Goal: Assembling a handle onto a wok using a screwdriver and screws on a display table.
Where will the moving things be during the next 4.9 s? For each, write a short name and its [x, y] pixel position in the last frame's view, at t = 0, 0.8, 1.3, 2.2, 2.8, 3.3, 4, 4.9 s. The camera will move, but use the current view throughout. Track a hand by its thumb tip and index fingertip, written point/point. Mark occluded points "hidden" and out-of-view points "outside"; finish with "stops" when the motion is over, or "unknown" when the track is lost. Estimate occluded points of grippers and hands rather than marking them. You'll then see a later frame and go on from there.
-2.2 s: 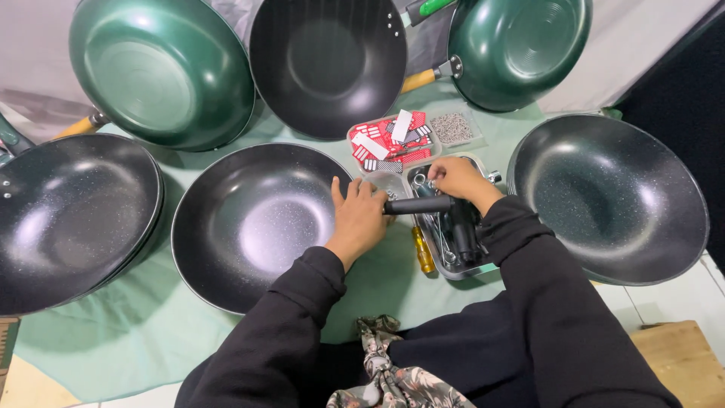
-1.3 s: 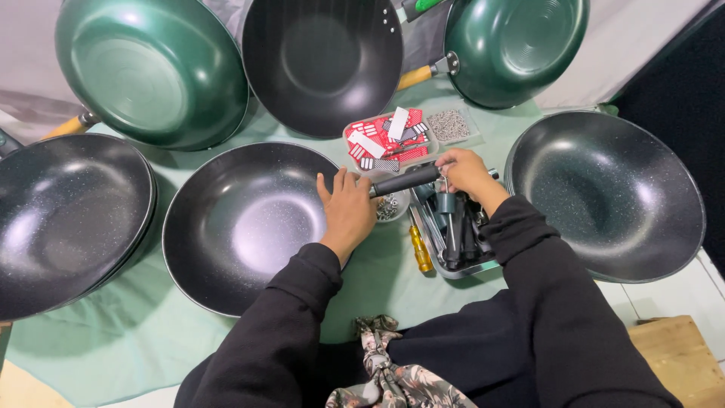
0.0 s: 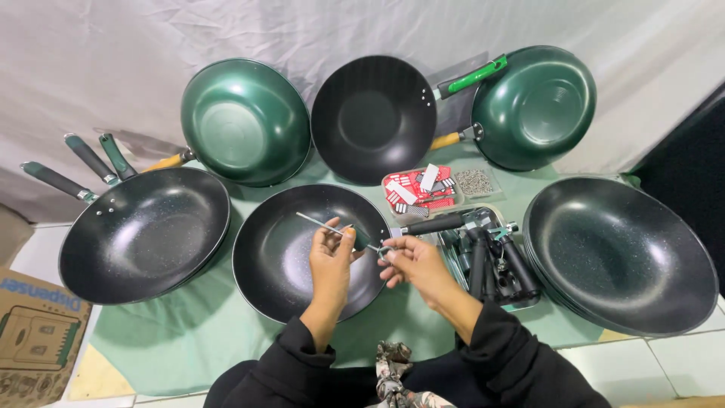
long metal eye bolt: [342, 235] [353, 240] [357, 236] [394, 228] [387, 227] [362, 231] stops
dark green handle end cap: [359, 240] [304, 227] [296, 222] [353, 261] [346, 255] [325, 235] [334, 235] [343, 239]
left hand: [351, 231]/[338, 221] [288, 221]/[295, 215] [279, 217]/[285, 213] [346, 248]/[352, 241] [338, 243]/[341, 233] [325, 228]/[321, 203] [342, 234]/[333, 206] [354, 239]/[346, 210]
right hand: [388, 255]/[385, 246] [403, 252]/[396, 241] [409, 244]/[402, 235] [441, 216]/[442, 209] [435, 222]/[434, 210] [399, 251]/[391, 243] stops

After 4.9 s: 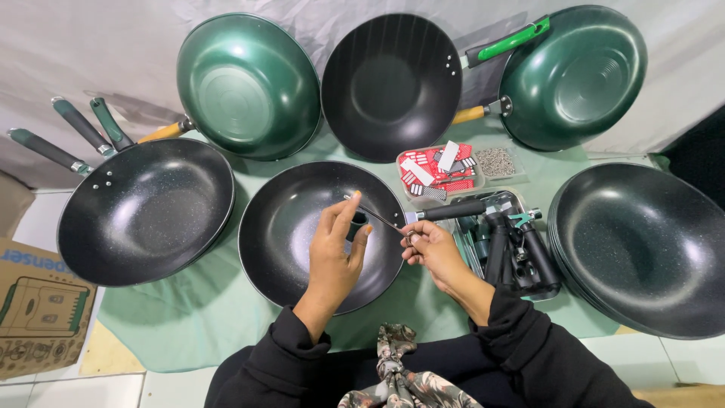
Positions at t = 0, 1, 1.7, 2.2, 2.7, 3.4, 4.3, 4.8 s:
long metal eye bolt: [379, 216] [382, 211] [383, 212] [378, 217] [375, 222] [374, 229] [476, 181] [539, 188]
dark green handle end cap: [356, 224] [342, 213] [320, 208] [319, 208] [327, 205] [397, 233] [495, 181] [566, 185]
left hand: [367, 225]/[359, 194] [351, 221]/[326, 185] [304, 203]/[321, 202] [304, 203]/[319, 205] [320, 201]/[319, 191] [351, 220]/[369, 219] [370, 230]/[380, 223] [372, 233]/[380, 226]
right hand: [412, 236]/[404, 231] [418, 232]/[410, 227] [419, 232]/[410, 225] [418, 234]/[409, 227] [418, 233]/[410, 228] [415, 230]/[410, 225] [494, 184]/[517, 166] [565, 188]/[598, 166]

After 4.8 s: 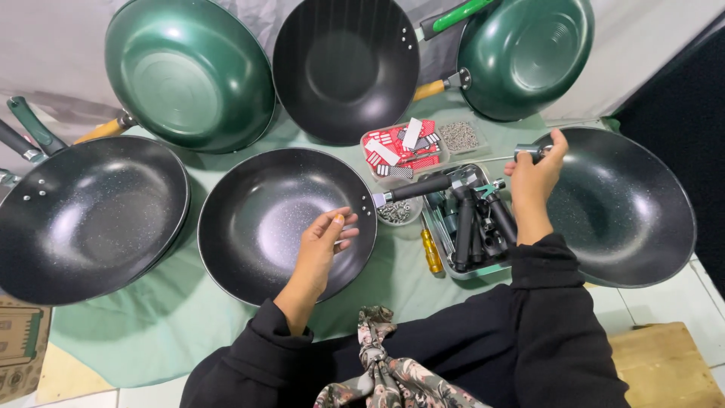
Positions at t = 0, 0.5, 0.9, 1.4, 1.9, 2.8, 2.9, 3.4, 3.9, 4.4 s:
long metal eye bolt: [502, 158] [495, 168] [474, 173] stops
dark green handle end cap: [527, 153] [518, 161] [490, 170] [459, 178] [455, 178] stops
left hand: [340, 217]/[348, 210] [341, 218]/[348, 210] [342, 219]/[349, 211] [343, 221]/[350, 213] [346, 222]/[351, 213] [347, 223]/[351, 216] [346, 224]/[351, 215] [349, 228]/[353, 219] [358, 241]/[358, 231] [363, 254]/[363, 240]
right hand: [526, 156]/[554, 131] [521, 159]/[541, 140] [491, 164]/[508, 149] [455, 178]/[465, 166] [450, 173]/[455, 176] [456, 172]/[457, 171] [457, 173]/[456, 171] [461, 172]/[458, 169] stops

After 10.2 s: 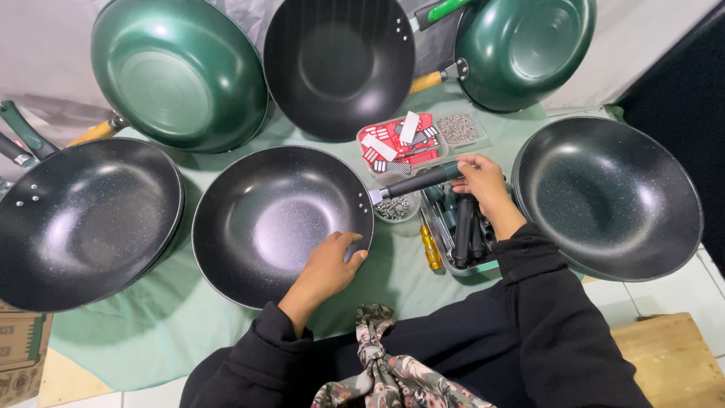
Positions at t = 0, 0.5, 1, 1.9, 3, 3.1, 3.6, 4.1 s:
left hand: [362, 253]/[360, 240] [362, 253]/[360, 240] [362, 239]/[360, 226] [391, 204]/[385, 183] stops
right hand: [461, 162]/[458, 160] [455, 165]/[459, 162] [456, 164]/[465, 155] [477, 156]/[470, 156] stops

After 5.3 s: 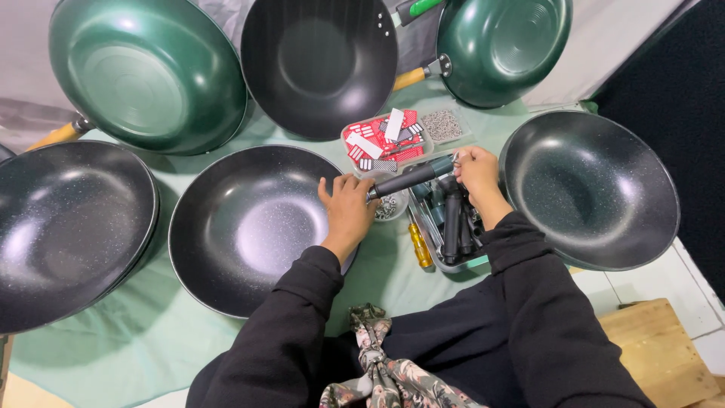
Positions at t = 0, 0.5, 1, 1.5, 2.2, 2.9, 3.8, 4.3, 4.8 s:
right hand: [462, 154]/[454, 154] [463, 154]/[453, 153] [462, 157]/[454, 157] [462, 155]/[453, 155] [463, 155]/[455, 154] [463, 154]/[455, 152] [463, 158]/[455, 154] [462, 157]/[455, 155] [450, 163]/[453, 154]

